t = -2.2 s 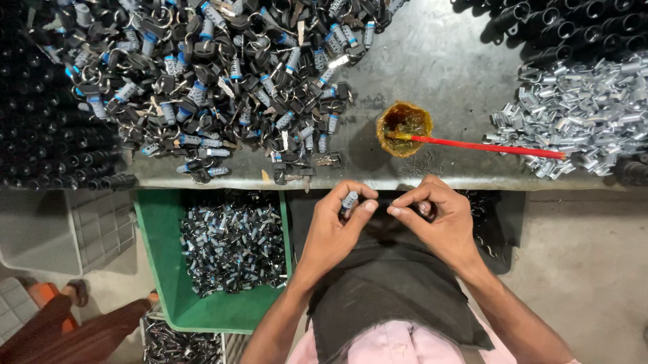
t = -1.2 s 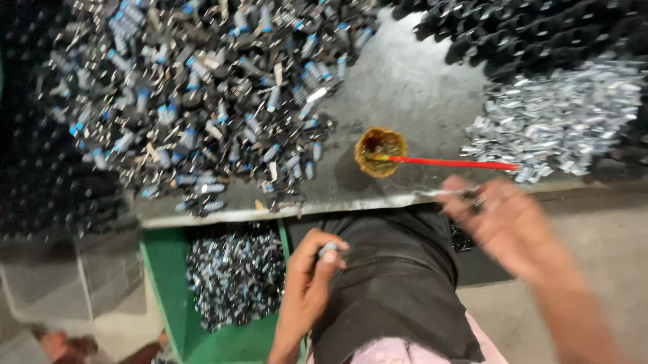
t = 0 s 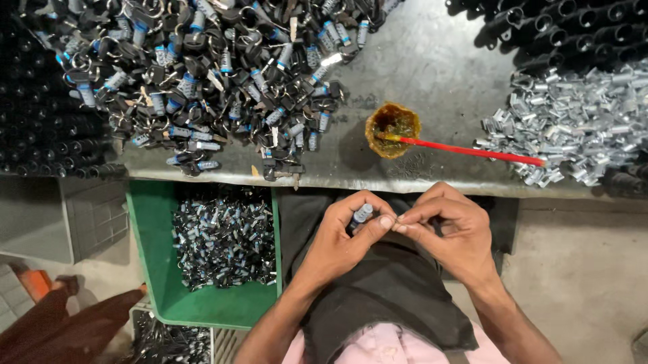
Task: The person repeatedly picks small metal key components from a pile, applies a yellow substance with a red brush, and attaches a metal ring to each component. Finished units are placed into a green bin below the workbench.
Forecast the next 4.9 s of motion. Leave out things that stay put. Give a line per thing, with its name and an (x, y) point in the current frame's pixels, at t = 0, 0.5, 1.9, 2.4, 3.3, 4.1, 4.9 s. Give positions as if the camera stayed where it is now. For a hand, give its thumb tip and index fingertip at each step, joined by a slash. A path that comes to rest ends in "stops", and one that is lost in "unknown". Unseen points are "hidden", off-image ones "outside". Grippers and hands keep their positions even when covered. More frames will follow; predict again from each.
red brush: (462, 150) (462, 150) (472, 143) (499, 158) (481, 146) stops
lock cylinder with keys: (362, 214) (348, 160) (361, 164) (352, 172) hidden hidden hidden
lock cylinder with keys: (324, 120) (324, 120) (324, 120) (324, 120) (314, 163) (350, 211) (367, 227)
left hand: (388, 218)/(388, 217) (353, 164)/(346, 159) (350, 169)/(357, 163) (336, 183)/(349, 171) (316, 160)/(307, 154) (341, 209)/(353, 195) (353, 216)/(371, 205)
right hand: (402, 225)/(406, 216) (374, 181)/(378, 175) (470, 145)/(475, 133) (492, 152)/(494, 149) (369, 202)/(366, 194) (365, 218)/(371, 211) (376, 227)/(397, 194)

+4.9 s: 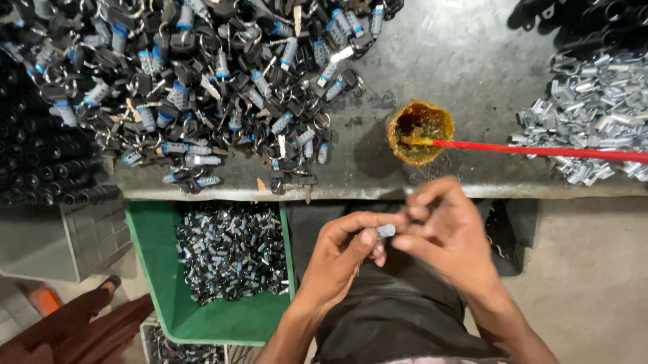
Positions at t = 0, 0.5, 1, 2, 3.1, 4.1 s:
red brush: (524, 150) (541, 162) (523, 149) (524, 156) stops
lock cylinder with keys: (383, 233) (386, 156) (342, 257) hidden hidden hidden
lock cylinder with keys: (323, 153) (323, 153) (323, 153) (312, 192) (370, 200) (373, 194)
left hand: (373, 230)/(392, 215) (371, 163)/(384, 158) (333, 264)/(344, 246) (307, 189)/(320, 182) (388, 198)/(384, 199) (370, 191)/(396, 179)
right hand: (399, 240)/(422, 203) (534, 151)/(537, 146) (491, 165)/(495, 149) (418, 207)/(421, 197) (409, 199)/(409, 189) (398, 202)/(402, 194)

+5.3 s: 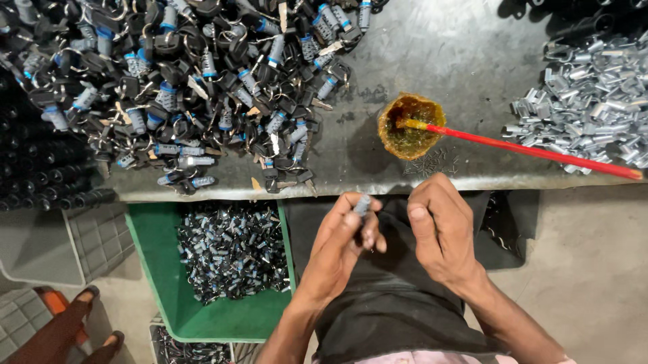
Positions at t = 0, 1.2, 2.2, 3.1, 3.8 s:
lock cylinder with keys: (361, 207) (374, 184) hidden hidden hidden
left hand: (355, 214)/(375, 207) (364, 195)/(364, 184) (280, 217)/(275, 205) (368, 222)/(379, 210) (365, 220)/(368, 203)
right hand: (409, 204)/(413, 210) (481, 155)/(505, 130) (417, 194)/(416, 171) (387, 229)/(392, 220) (469, 177)/(516, 124)

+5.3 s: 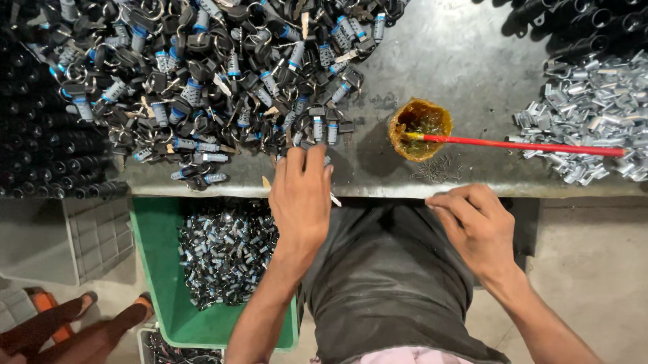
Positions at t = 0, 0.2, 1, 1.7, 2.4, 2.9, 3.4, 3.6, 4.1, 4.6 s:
red brush: (514, 145) (514, 145) (514, 145) (531, 157) (519, 111) (526, 72) (526, 72) (526, 72) (526, 72) (517, 141)
lock cylinder with keys: (325, 162) (331, 171) (379, 216) (383, 153) hidden hidden hidden hidden hidden hidden
lock cylinder with keys: (340, 92) (340, 92) (340, 92) (340, 92) (340, 92) (364, 95) (378, 207) (392, 210) (397, 220) (375, 187)
left hand: (330, 168)/(321, 157) (333, 175)/(324, 165) (373, 228)/(384, 216) (367, 165)/(376, 158) (327, 201)/(319, 191) (353, 106)/(345, 96) (373, 212)/(384, 201) (386, 220)/(391, 205) (385, 226)/(399, 218) (364, 196)/(370, 188)
right hand: (434, 206)/(432, 198) (434, 215)/(442, 213) (395, 230)/(401, 223) (530, 147)/(520, 149) (485, 142)/(482, 130) (423, 204)/(422, 180) (428, 209)/(430, 200) (413, 228)/(419, 222) (408, 235)/(427, 208) (490, 134)/(492, 122)

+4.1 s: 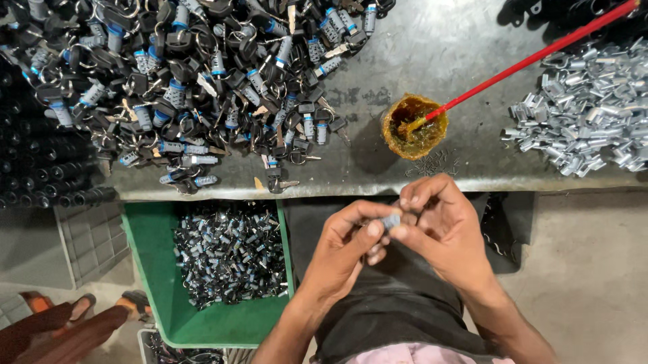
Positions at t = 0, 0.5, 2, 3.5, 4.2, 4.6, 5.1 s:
red brush: (521, 65) (511, 138) (515, 138) (515, 138) (515, 138) (515, 138) (526, 164)
lock cylinder with keys: (390, 221) (368, 188) hidden hidden hidden hidden hidden
lock cylinder with keys: (309, 127) (309, 127) (304, 179) (374, 213) (385, 214) (381, 210) (374, 153)
left hand: (378, 226)/(393, 217) (357, 196)/(363, 188) (320, 171)/(311, 167) (370, 223)/(363, 211) (377, 223)/(373, 215) (381, 218)/(372, 207) (373, 170)/(365, 161)
right hand: (402, 235)/(421, 207) (483, 132)/(485, 120) (412, 211)/(418, 202) (384, 220)/(392, 215) (398, 223)/(406, 218) (447, 190)/(478, 141) (520, 150)/(517, 147)

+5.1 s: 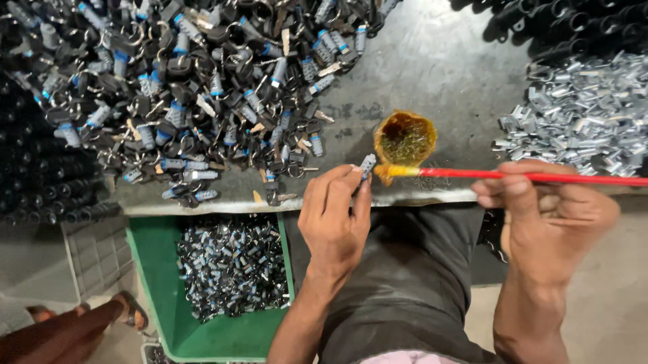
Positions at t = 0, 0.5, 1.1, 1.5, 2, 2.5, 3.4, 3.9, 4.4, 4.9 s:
red brush: (514, 176) (499, 167) (499, 167) (499, 167) (499, 167) (500, 166) (507, 166) (488, 164) (483, 166) (490, 165)
lock cylinder with keys: (367, 166) (329, 219) hidden hidden hidden hidden hidden hidden hidden hidden
lock cylinder with keys: (317, 145) (317, 145) (324, 159) (354, 232) (368, 228) (367, 212) (373, 184) (386, 188) (389, 192) (393, 195)
left hand: (366, 182)/(358, 173) (326, 230)/(318, 219) (329, 164)/(314, 156) (346, 225)/(377, 219) (362, 237)/(373, 223) (355, 222)/(359, 211) (356, 192)/(371, 184) (370, 199)/(384, 190) (370, 201)/(387, 192) (371, 205)/(391, 195)
right hand: (507, 162)/(505, 159) (426, 209)/(424, 187) (390, 226)/(396, 218) (394, 233)/(396, 226) (380, 239)/(384, 232) (458, 175)/(488, 138) (530, 158)/(517, 157) (513, 161)/(502, 156) (511, 164)/(499, 158) (519, 164)/(508, 156)

